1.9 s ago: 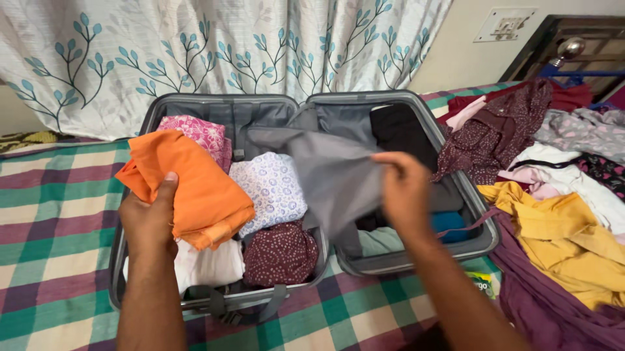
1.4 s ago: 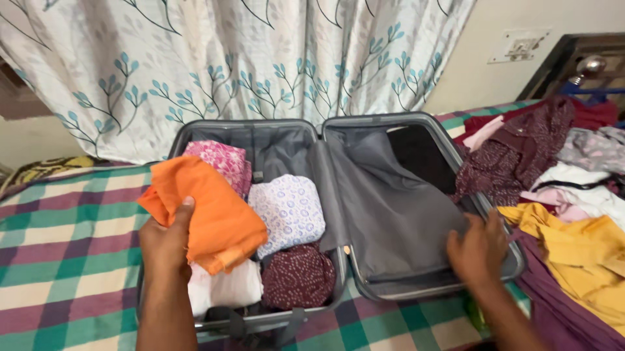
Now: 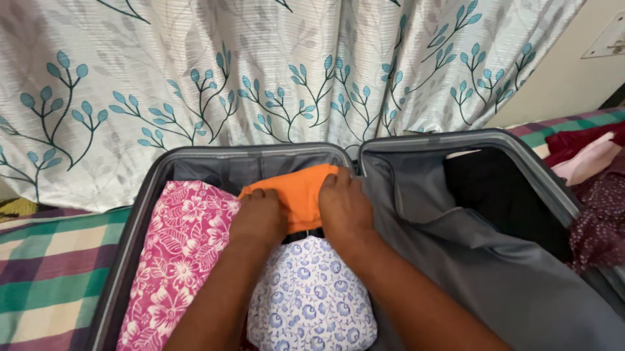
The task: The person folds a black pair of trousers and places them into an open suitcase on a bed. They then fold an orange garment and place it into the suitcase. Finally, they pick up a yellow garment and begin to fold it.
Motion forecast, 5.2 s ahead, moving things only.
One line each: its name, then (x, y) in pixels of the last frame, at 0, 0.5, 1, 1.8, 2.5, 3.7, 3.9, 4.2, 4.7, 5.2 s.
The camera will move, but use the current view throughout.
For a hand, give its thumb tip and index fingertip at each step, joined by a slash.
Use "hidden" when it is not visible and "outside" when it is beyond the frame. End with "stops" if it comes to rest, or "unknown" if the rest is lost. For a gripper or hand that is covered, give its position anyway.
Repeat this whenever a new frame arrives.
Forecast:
folded orange garment: (296, 197) (293, 201) (294, 202) (280, 202) stops
grey suitcase divider flap: (478, 278) (478, 278) (478, 278) (478, 278) (457, 324) (302, 291) (296, 286) (295, 285) (346, 195) (346, 195)
yellow garment: outside outside outside outside outside outside outside outside outside (617, 327)
left hand: (279, 206)/(271, 195) (306, 240)/(273, 203) (302, 226)/(265, 206) (298, 275)/(261, 248) (364, 331)/(343, 307) outside/(338, 320) outside/(347, 333) outside/(348, 332) (547, 317)/(515, 294) outside
right hand: (331, 196)/(332, 178) (316, 231)/(328, 195) (322, 238)/(325, 199) (467, 300)/(486, 265) (563, 332)/(576, 340) outside outside outside outside outside

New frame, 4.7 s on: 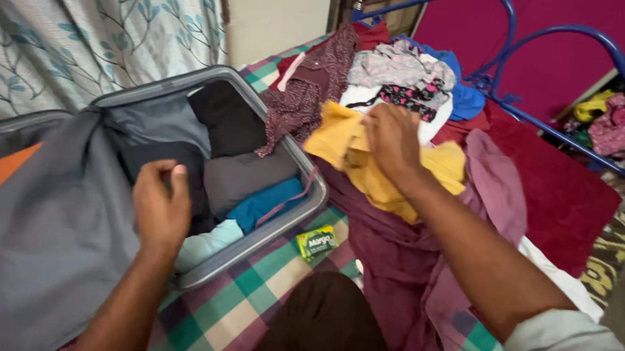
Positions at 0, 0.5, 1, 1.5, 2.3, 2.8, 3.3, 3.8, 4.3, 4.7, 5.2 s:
yellow garment: (381, 166) (339, 171) (287, 171) (194, 55) (121, 228) (122, 221) (118, 225) (124, 231) (147, 237) (147, 226) (144, 234)
left hand: (180, 168)/(169, 163) (290, 182)/(277, 141) (227, 134)/(227, 129) (17, 39)/outside (92, 343)/(76, 284) outside outside outside outside outside outside
right hand: (365, 121)/(370, 120) (280, 157)/(282, 151) (375, 237)/(372, 192) (437, 242)/(449, 199) (197, 256)/(182, 215) (50, 342)/(36, 297) (28, 307)/(24, 288) (37, 310)/(31, 302) (112, 274)/(116, 263) outside/(77, 305) (166, 277)/(172, 254)

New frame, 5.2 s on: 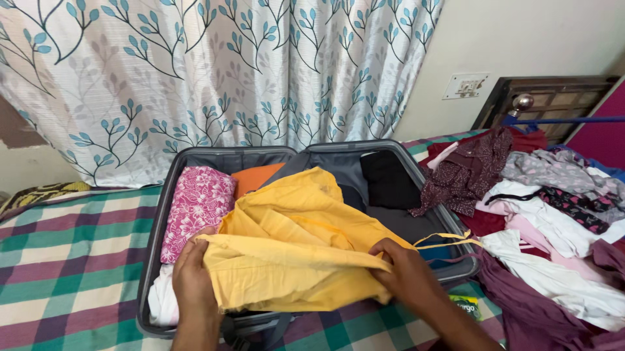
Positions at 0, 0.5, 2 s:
yellow garment: (298, 244) (277, 235) (322, 290)
left hand: (201, 240)/(212, 227) (36, 168)/(52, 156) (364, 218)/(363, 198)
right hand: (370, 272)/(373, 258) (401, 293)/(387, 278) (367, 230)/(361, 185)

